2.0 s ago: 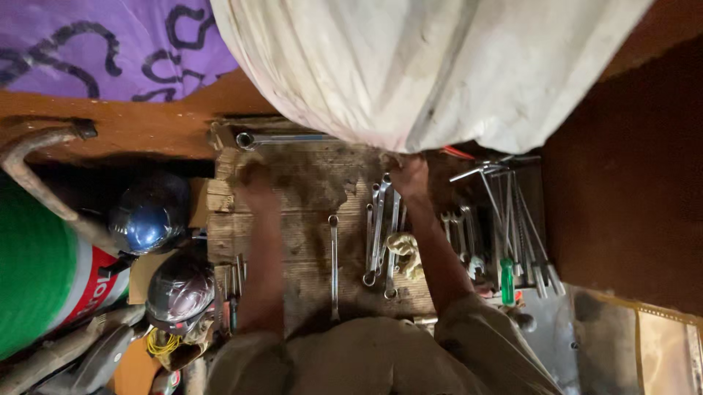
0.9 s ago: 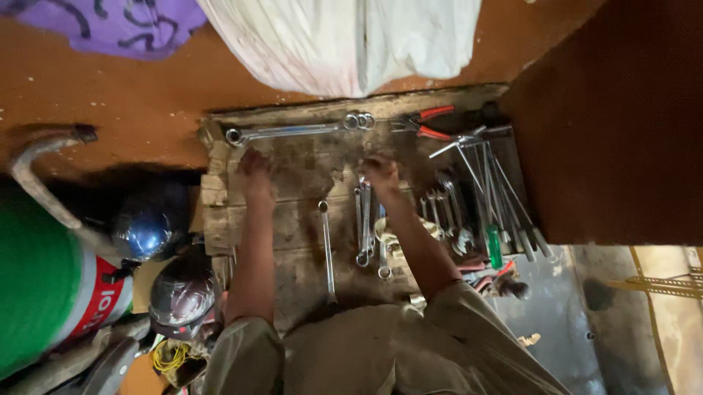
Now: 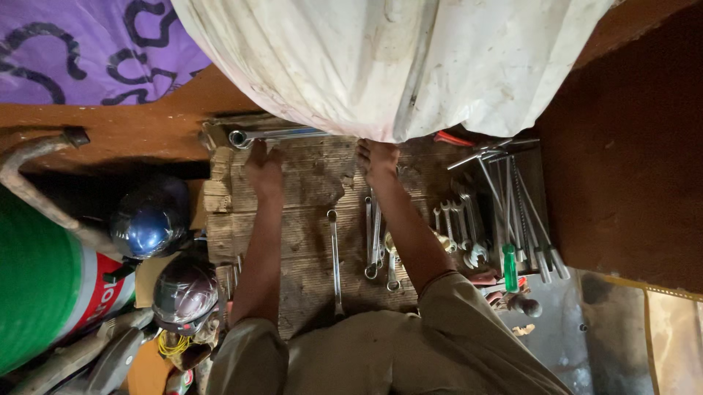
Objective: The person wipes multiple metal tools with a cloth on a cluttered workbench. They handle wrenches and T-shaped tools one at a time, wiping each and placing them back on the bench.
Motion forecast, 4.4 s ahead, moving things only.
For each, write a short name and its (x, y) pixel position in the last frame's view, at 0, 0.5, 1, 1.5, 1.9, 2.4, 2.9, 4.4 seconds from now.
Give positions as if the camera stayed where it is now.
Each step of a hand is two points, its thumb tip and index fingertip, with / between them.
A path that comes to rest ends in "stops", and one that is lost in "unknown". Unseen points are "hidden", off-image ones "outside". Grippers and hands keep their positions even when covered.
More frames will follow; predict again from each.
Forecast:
large chrome ring wrench: (376, 230) (376, 230) (376, 230) (376, 230) (376, 230) (378, 227) (362, 244) (307, 210)
large chrome ring wrench: (392, 252) (392, 252) (392, 252) (392, 252) (392, 252) (399, 237) (396, 227) (313, 165)
left hand: (278, 143)/(255, 126) (277, 147)/(259, 134) (277, 146)/(258, 134) (311, 192)/(318, 176) (357, 243)/(353, 229) (373, 247)/(380, 240) (362, 239)/(366, 222) (295, 205)/(290, 204)
right hand: (369, 136)/(362, 138) (396, 135)/(381, 133) (385, 135)/(377, 134) (366, 171)/(370, 164) (380, 240)/(382, 235) (382, 220)/(403, 206) (383, 214)/(391, 210) (335, 169)/(336, 158)

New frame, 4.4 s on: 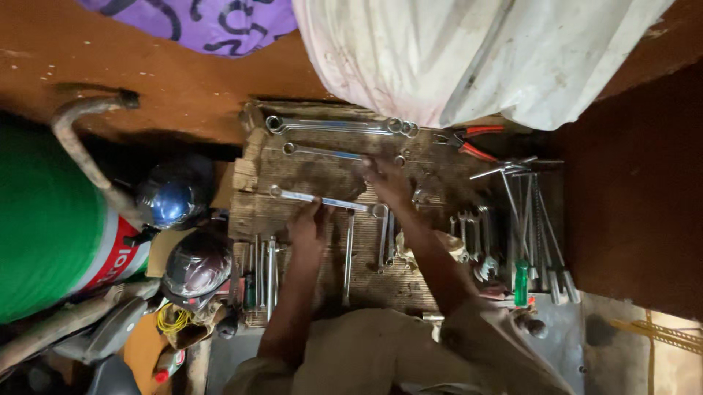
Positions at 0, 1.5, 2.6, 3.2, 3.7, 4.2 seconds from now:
large chrome ring wrench: (327, 201) (338, 156) (336, 143) stops
left hand: (316, 196)/(310, 194) (285, 148)/(287, 132) (288, 146)/(282, 127) (282, 138)/(282, 129) (286, 156)/(285, 150) (345, 243)/(340, 236)
right hand: (359, 167)/(361, 157) (389, 168)/(400, 151) (403, 146)/(417, 136) (396, 148)/(398, 141) (407, 166)/(412, 157) (384, 239)/(388, 228)

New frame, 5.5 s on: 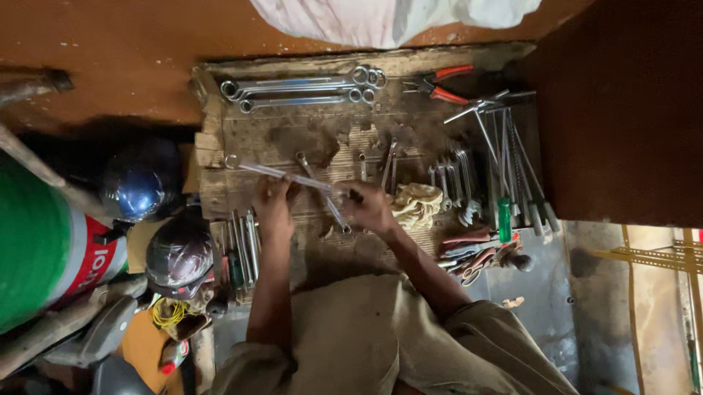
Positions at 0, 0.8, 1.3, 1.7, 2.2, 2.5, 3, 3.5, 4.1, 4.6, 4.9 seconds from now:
long slim ring wrench: (286, 177) (295, 102) stops
small slim ring wrench: (364, 178) (364, 178) (364, 178) (364, 178) (364, 178) (363, 187) (345, 199) (342, 199) (343, 196) (349, 198) (354, 181)
left hand: (287, 175)/(276, 170) (243, 112)/(245, 96) (246, 115)/(241, 103) (248, 112)/(240, 98) (312, 174)/(304, 182) (329, 195)/(318, 186) (324, 201)/(327, 193) (319, 204)/(315, 193) (324, 199)/(320, 188) (327, 188)/(324, 183) (306, 196)/(305, 188)
right hand: (340, 196)/(336, 182) (353, 107)/(356, 86) (350, 100)/(363, 79) (350, 102)/(361, 82) (361, 169)/(361, 172) (357, 203)/(364, 187) (342, 207)/(343, 184) (341, 211)/(342, 186) (340, 212)/(349, 194) (344, 213)/(345, 205) (362, 194)/(364, 188)

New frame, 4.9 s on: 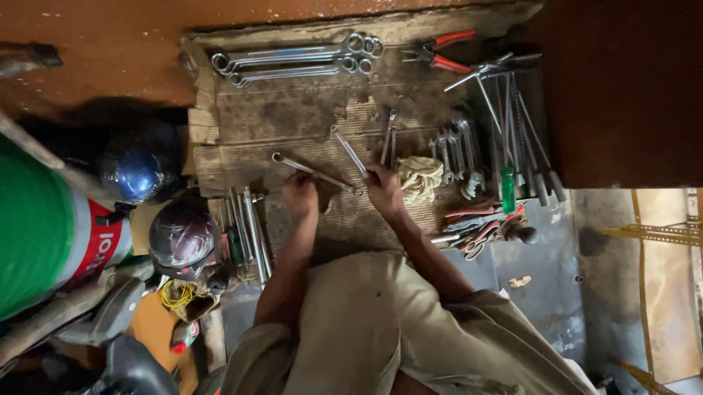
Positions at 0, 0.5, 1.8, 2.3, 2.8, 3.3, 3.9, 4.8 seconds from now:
medium chrome ring wrench: (315, 173) (319, 175) (321, 186) (320, 188) (319, 186) (322, 188) (327, 188) (331, 187)
small slim ring wrench: (354, 157) (346, 161) (346, 161) (342, 157) (325, 174) (327, 186) (333, 190) (338, 190)
small chrome ring wrench: (388, 143) (389, 138) (332, 188) (330, 188) (330, 188) (332, 188) (337, 191) (343, 191)
left hand: (306, 175)/(305, 166) (287, 178)/(285, 153) (293, 191)/(298, 179) (283, 192)/(289, 167) (288, 171)/(292, 154) (289, 188)/(292, 181) (297, 191)/(296, 179) (289, 186)/(286, 165)
right hand: (363, 171)/(364, 164) (377, 161)/(390, 148) (361, 194)/(349, 188) (347, 176)/(346, 151) (342, 180)/(331, 174) (347, 190)/(342, 186) (368, 188)/(370, 184) (384, 156)/(406, 161)

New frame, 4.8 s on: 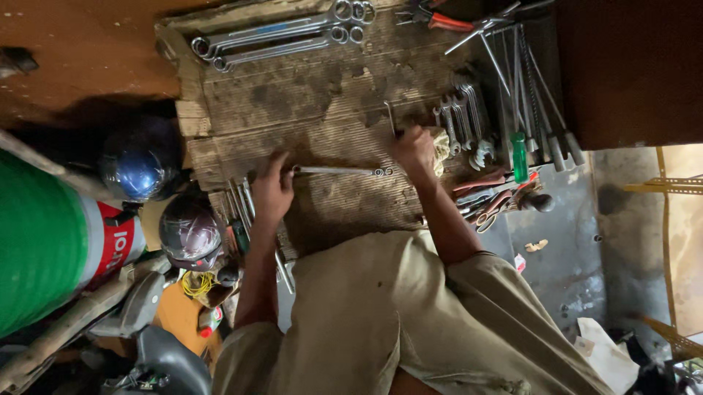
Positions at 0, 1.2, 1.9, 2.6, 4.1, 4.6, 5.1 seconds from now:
medium chrome ring wrench: (333, 170) (335, 170) (336, 170) (338, 171) (324, 144) (293, 76) (292, 75)
small slim ring wrench: (341, 171) (336, 189) stops
small chrome ring wrench: (346, 172) (338, 181) (338, 181) (341, 174) (329, 146) (298, 80) (298, 77)
smallest thin ring wrench: (393, 127) (371, 133) stops
left hand: (291, 172)/(285, 150) (298, 174)/(302, 163) (292, 188)/(299, 176) (295, 180)/(301, 165) (281, 153)/(285, 140) (249, 90)/(249, 73) (251, 91)/(247, 76)
right hand: (386, 131)/(410, 134) (375, 172)/(374, 170) (382, 181)/(377, 178) (385, 174)/(380, 168) (378, 168)/(368, 145) (336, 69)/(323, 58) (347, 67)/(342, 58)

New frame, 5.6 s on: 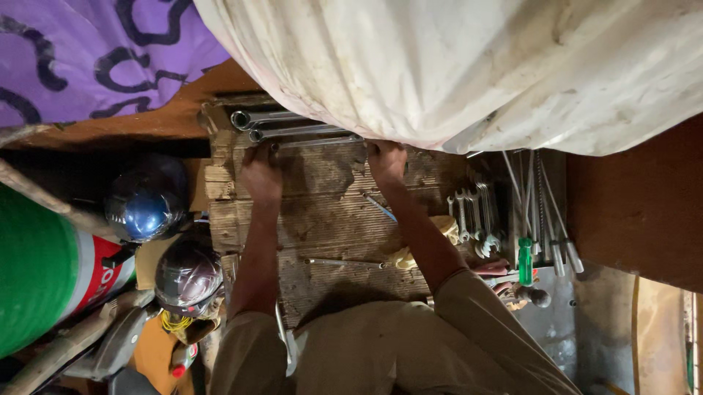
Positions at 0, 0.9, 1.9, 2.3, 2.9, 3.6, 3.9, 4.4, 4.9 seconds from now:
small slim ring wrench: (346, 262) (346, 262) (346, 262) (346, 262) (346, 262) (341, 260) (342, 255) (344, 245) (348, 242)
smallest thin ring wrench: (386, 212) (386, 212) (386, 212) (386, 212) (388, 212) (346, 240) (351, 226) (357, 222) (354, 220)
left hand: (271, 147)/(271, 136) (253, 148)/(257, 150) (256, 144)/(253, 132) (257, 151)/(262, 144) (340, 234)/(340, 222) (317, 256)/(311, 236) (307, 253)/(306, 241) (302, 242)/(305, 234) (315, 223)/(318, 211)
right hand: (368, 138)/(366, 135) (380, 122)/(389, 105) (377, 119)/(384, 109) (380, 131)/(385, 125) (399, 223)/(407, 215) (366, 243)/(359, 238) (366, 228)/(362, 220) (378, 246)/(376, 246) (388, 219)/(380, 210)

